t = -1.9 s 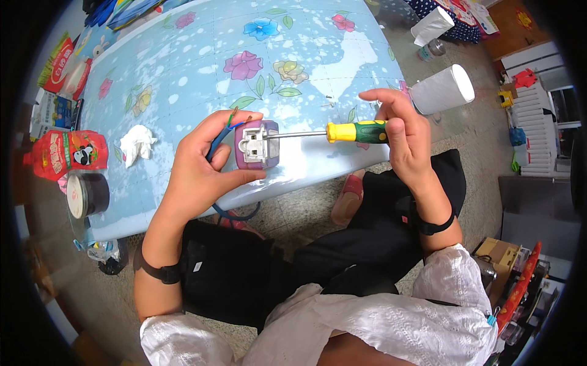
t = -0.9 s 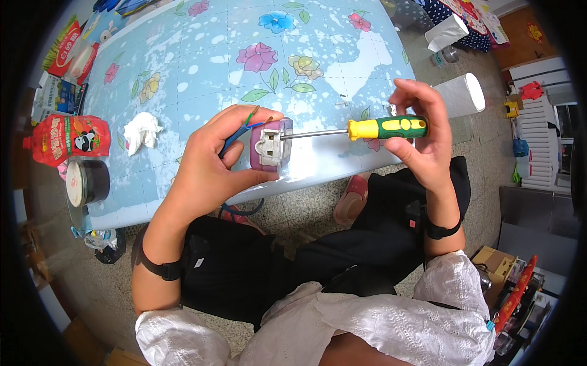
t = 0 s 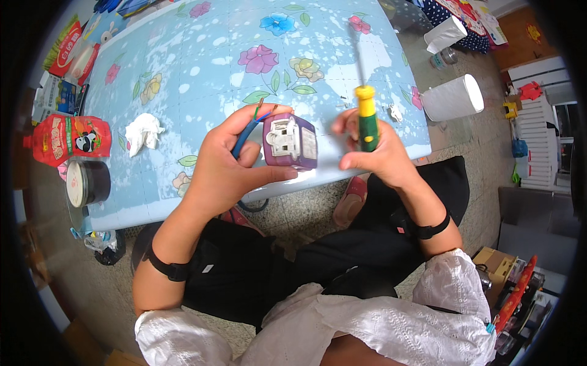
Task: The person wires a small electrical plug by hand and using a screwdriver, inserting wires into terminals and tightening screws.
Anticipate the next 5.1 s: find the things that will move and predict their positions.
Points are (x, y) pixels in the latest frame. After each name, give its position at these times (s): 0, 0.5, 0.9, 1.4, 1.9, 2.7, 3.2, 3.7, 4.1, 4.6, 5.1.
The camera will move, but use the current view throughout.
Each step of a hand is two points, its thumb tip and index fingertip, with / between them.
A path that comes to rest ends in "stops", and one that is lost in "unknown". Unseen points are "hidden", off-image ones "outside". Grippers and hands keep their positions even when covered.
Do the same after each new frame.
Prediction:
purple and white electrical plug: (290, 142) (315, 128) (327, 121) (319, 134) (316, 139) (313, 145) (313, 144) (312, 144) (313, 143) (319, 144) (320, 143)
green and yellow screwdriver: (366, 99) (354, 112) (367, 110) (355, 132) (349, 139) (346, 146) (349, 148) (329, 154) (331, 150) (341, 122) (363, 144)
blue electrical cable: (243, 137) (245, 141) (234, 116) (279, 136) (279, 143) (258, 153) (256, 157) (264, 155) (279, 152) stops
left hand: (290, 177)/(284, 120) (260, 131)/(264, 118) (241, 119)/(244, 115) (268, 143)/(263, 132) (275, 148)/(267, 141) (276, 152)/(268, 147) (270, 156)/(267, 147) (279, 154)/(270, 148) (292, 162)/(285, 131) (299, 171)/(295, 127) (299, 171)/(296, 128)
right hand: (337, 166)/(347, 134) (325, 166)/(328, 116) (338, 153)/(343, 115) (337, 162)/(344, 139) (332, 166)/(349, 145) (330, 170)/(345, 150) (331, 171)/(349, 150) (334, 167)/(348, 149) (335, 167)/(350, 146) (364, 129)/(377, 120) (413, 134)/(420, 110)

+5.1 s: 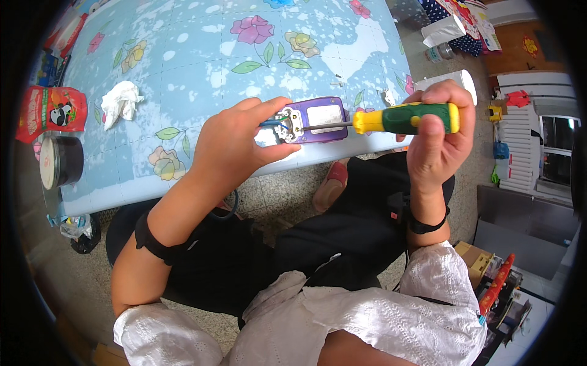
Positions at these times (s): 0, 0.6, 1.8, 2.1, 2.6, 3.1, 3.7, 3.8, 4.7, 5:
green and yellow screwdriver: (365, 122) (346, 126) (333, 115) (339, 110) (336, 115) (365, 104) (332, 114) stops
blue electrical cable: (269, 123) (269, 123) (269, 123) (267, 122) (267, 123) (268, 124) (258, 124) (254, 124) (251, 129) (261, 131)
left hand: (288, 150)/(287, 103) (288, 150)/(286, 102) (293, 151)/(287, 104) (290, 150)/(287, 103) (291, 150)/(288, 103) (290, 150)/(287, 103) (279, 132)/(268, 116) (270, 126)/(265, 120) (269, 126)/(265, 123) (272, 129)/(268, 123)
right hand: (421, 114)/(426, 93) (379, 126)/(404, 100) (360, 116)/(360, 51) (360, 115)/(369, 44) (364, 119)/(369, 54) (436, 100)/(430, 51) (320, 146)/(314, 101) stops

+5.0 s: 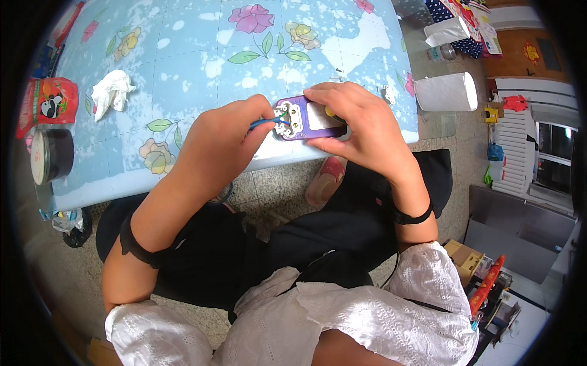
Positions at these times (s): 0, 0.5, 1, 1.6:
blue electrical cable: (257, 124) (245, 124) (246, 121) (264, 116)

